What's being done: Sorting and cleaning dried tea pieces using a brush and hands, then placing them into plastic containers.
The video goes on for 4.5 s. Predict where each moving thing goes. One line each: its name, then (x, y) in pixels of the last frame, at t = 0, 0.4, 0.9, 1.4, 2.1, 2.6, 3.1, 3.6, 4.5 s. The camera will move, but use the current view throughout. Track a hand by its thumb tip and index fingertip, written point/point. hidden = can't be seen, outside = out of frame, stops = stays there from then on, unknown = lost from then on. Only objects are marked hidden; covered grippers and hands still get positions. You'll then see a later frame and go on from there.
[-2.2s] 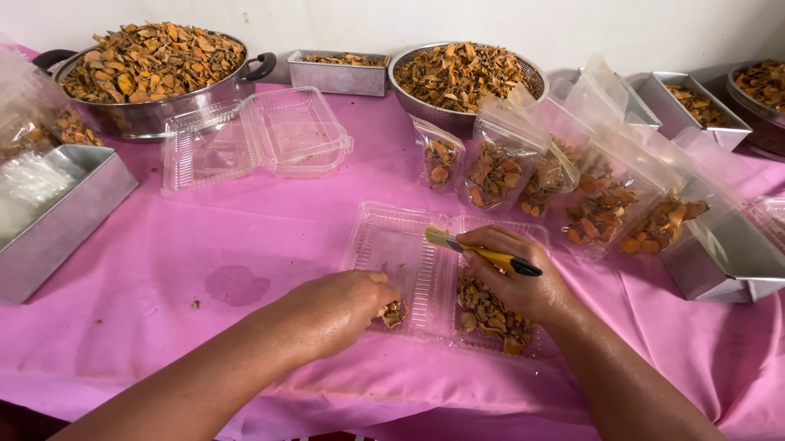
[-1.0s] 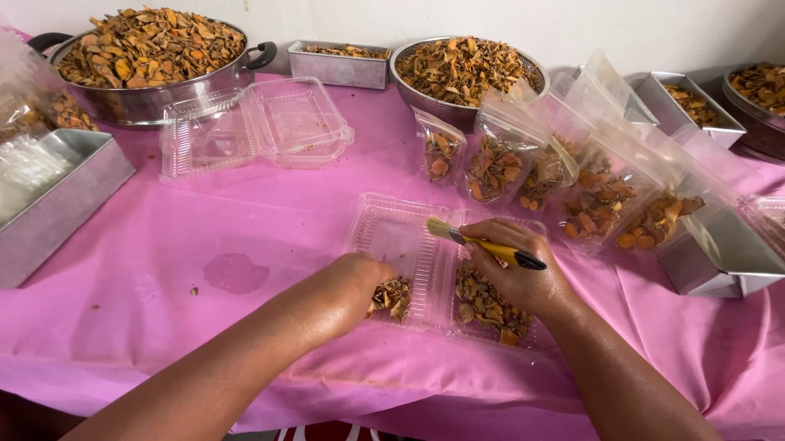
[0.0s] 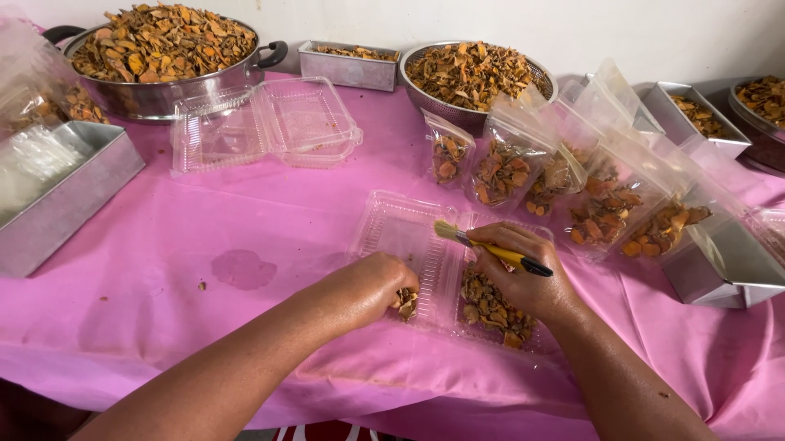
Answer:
yellow-handled paintbrush: (493, 250) (511, 235) (477, 198) (486, 202) (501, 202) (480, 216) (498, 207) (506, 191) (536, 174)
bunch of dried tea pieces: (404, 299) (399, 258) (396, 237) (407, 223) (410, 232) (404, 238) (408, 222) (411, 223) (425, 232)
left hand: (403, 300)/(412, 299) (407, 252)/(412, 247) (405, 236)/(408, 225) (410, 217)/(412, 207) (410, 226)/(415, 218) (418, 236)/(421, 226) (405, 218)/(411, 208) (405, 219)/(410, 210) (431, 229)/(437, 214)
right hand: (472, 247)/(469, 237) (493, 233)/(483, 221) (457, 193)/(448, 190) (469, 195)/(459, 193) (486, 196)/(473, 196) (464, 213)/(456, 213) (484, 202)/(472, 202) (488, 186)/(478, 185) (520, 165)/(508, 158)

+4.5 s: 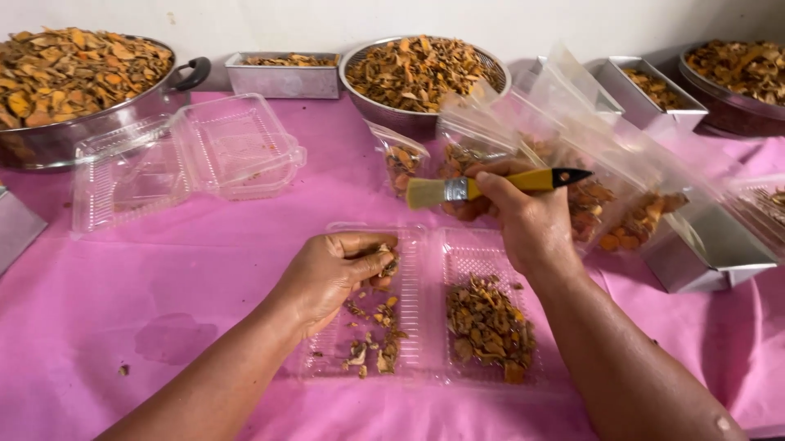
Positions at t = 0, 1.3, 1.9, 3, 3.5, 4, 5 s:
yellow-handled paintbrush: (498, 185) (445, 232) stops
bunch of dried tea pieces: (378, 341) (382, 343) (371, 339) (366, 326) (354, 323) (359, 314) (356, 312)
left hand: (390, 260)/(396, 240) (385, 322)/(393, 318) (353, 310)/(367, 287) (356, 348)/(373, 342) (336, 340)/(364, 309) (332, 358)/(339, 370) (289, 366)/(341, 329)
right hand: (479, 177)/(465, 170) (430, 237)/(419, 230) (431, 240)/(420, 233) (430, 240)/(422, 231) (430, 242)/(422, 233) (427, 238)/(416, 237) (426, 238)/(417, 237)

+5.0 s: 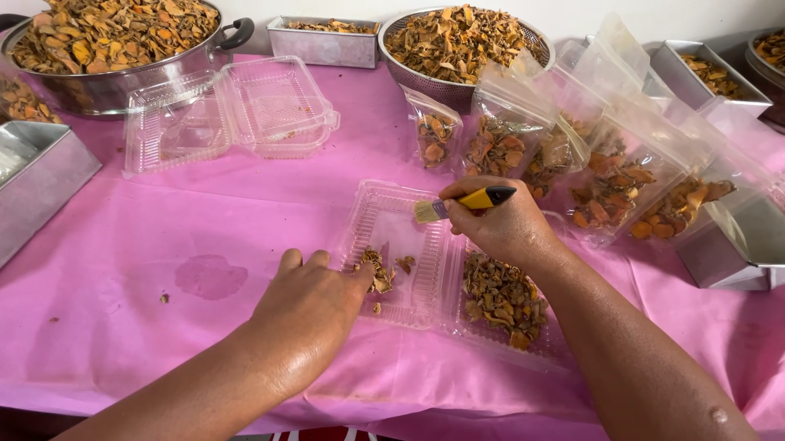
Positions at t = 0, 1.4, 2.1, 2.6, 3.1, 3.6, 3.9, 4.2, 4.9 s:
bunch of dried tea pieces: (375, 271) (376, 256) (372, 259) (381, 264) (373, 271) (376, 276) (379, 278) (382, 279) (380, 247)
left hand: (309, 310)/(360, 284) (365, 287)/(365, 299) (336, 301)/(343, 314) (389, 240)/(398, 231) (362, 265)/(386, 262) (367, 285)/(380, 271) (371, 280)/(375, 287) (361, 286)/(383, 272) (385, 286)/(386, 286)

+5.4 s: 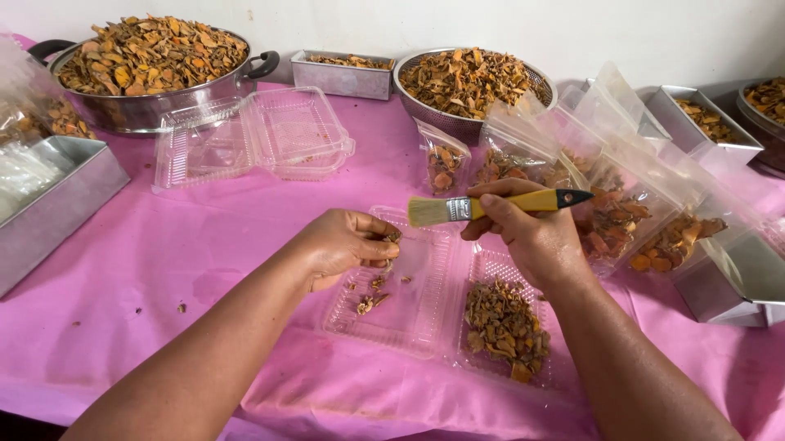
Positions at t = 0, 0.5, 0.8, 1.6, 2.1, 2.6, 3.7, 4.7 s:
yellow-handled paintbrush: (498, 206) (493, 225) (482, 232) (523, 189) (485, 214) (462, 237) (448, 248) (449, 251)
bunch of dried tea pieces: (389, 246) (397, 239) (395, 241) (509, 285) (515, 295) hidden hidden hidden
left hand: (396, 254)/(397, 240) (399, 239)/(400, 228) (393, 238)/(395, 228) (524, 308)/(525, 284) (497, 314)/(503, 323) (435, 395)/(463, 359) (381, 299)/(389, 297) (345, 302)/(360, 293)
right hand: (482, 199)/(468, 192) (478, 222)/(467, 221) (467, 230)/(457, 231) (511, 178)/(498, 172) (457, 218)/(451, 204) (442, 243)/(433, 229) (435, 254)/(422, 244) (435, 260)/(424, 248)

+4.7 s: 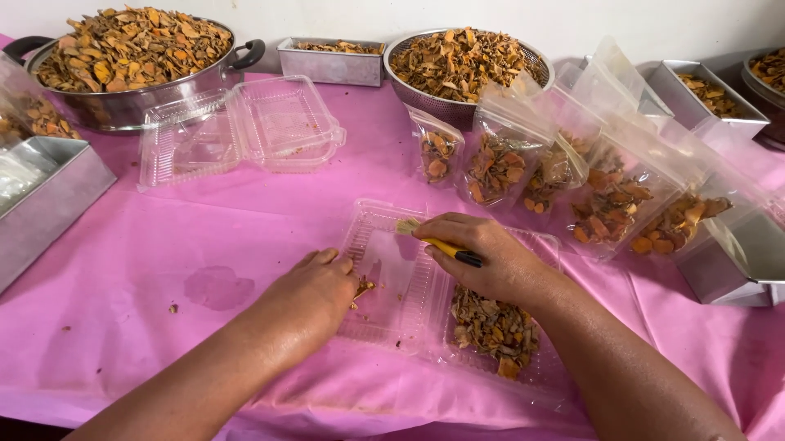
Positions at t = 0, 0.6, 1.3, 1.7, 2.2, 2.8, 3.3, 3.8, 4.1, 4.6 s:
yellow-handled paintbrush: (440, 243) (440, 245) (439, 247) (439, 248) (438, 248) (437, 248) (438, 247) (438, 248) (438, 245) (482, 198)
pinch of dried tea bits: (362, 289) (358, 294) (358, 292) (356, 294) (370, 298) (379, 293) (376, 289) (374, 286) (372, 284) (375, 238)
left hand: (338, 298)/(353, 288) (336, 286)/(359, 269) (322, 310)/(344, 295) (326, 305)/(342, 305) (359, 301)/(369, 303) (364, 299)/(379, 294) (374, 295)/(383, 298) (372, 297)/(373, 313) (370, 288)/(377, 290) (373, 234)/(377, 223)
right hand: (427, 252)/(415, 240) (428, 249)/(415, 240) (427, 253)/(414, 241) (426, 253)/(413, 242) (424, 256)/(413, 246) (424, 255)/(411, 245) (424, 255)/(413, 245) (425, 254)/(413, 245) (426, 250)/(414, 241) (463, 188)/(447, 185)

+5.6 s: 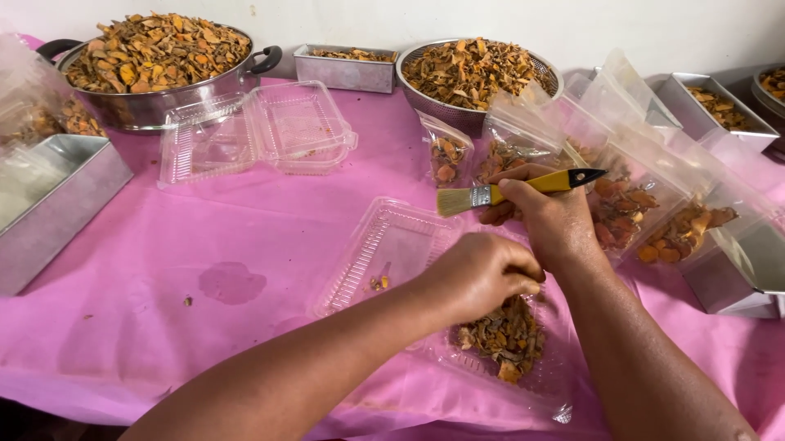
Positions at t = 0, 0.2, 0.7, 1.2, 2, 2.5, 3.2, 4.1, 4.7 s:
yellow-handled paintbrush: (518, 190) (519, 189) (510, 197) (489, 211) (479, 220) (479, 220) (478, 220) (484, 213) (486, 216)
small dried tea crumbs: (379, 283) (379, 283) (380, 285) (380, 287) hidden hidden hidden (387, 287) (383, 230)
left hand: (535, 288)/(543, 279) (521, 297)/(534, 299) (456, 258)/(490, 260) (360, 307)/(368, 303) (406, 318)/(409, 313) (390, 307)/(401, 309) (379, 308)/(384, 319) (382, 296)/(387, 297) (383, 235)/(389, 227)
right hand: (501, 183)/(488, 180) (500, 183)/(486, 179) (494, 191)/(483, 180) (472, 211)/(461, 207) (462, 221)/(452, 215) (463, 223)/(452, 216) (463, 223)/(451, 216) (469, 214)/(457, 208) (470, 214)/(460, 211)

